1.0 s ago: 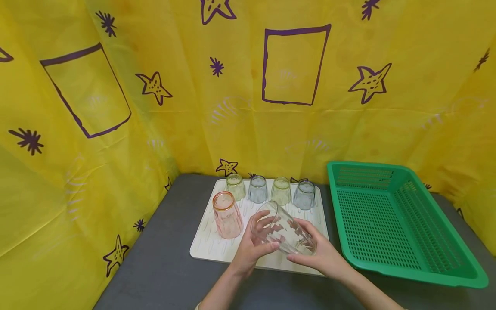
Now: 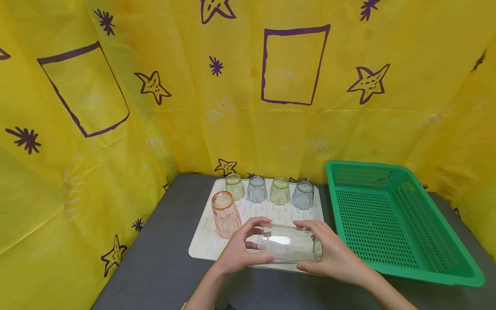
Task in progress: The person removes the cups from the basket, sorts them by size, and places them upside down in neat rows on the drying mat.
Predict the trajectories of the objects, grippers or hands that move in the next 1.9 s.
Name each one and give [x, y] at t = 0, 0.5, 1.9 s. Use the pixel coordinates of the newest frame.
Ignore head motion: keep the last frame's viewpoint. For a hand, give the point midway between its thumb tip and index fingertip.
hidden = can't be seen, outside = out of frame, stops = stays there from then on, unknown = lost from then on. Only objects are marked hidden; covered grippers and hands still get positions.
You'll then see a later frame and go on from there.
tall clear glass cup: [288, 244] [287, 234] [273, 218]
left hand: [269, 240] [263, 234] [198, 229]
right hand: [294, 247] [301, 229] [271, 210]

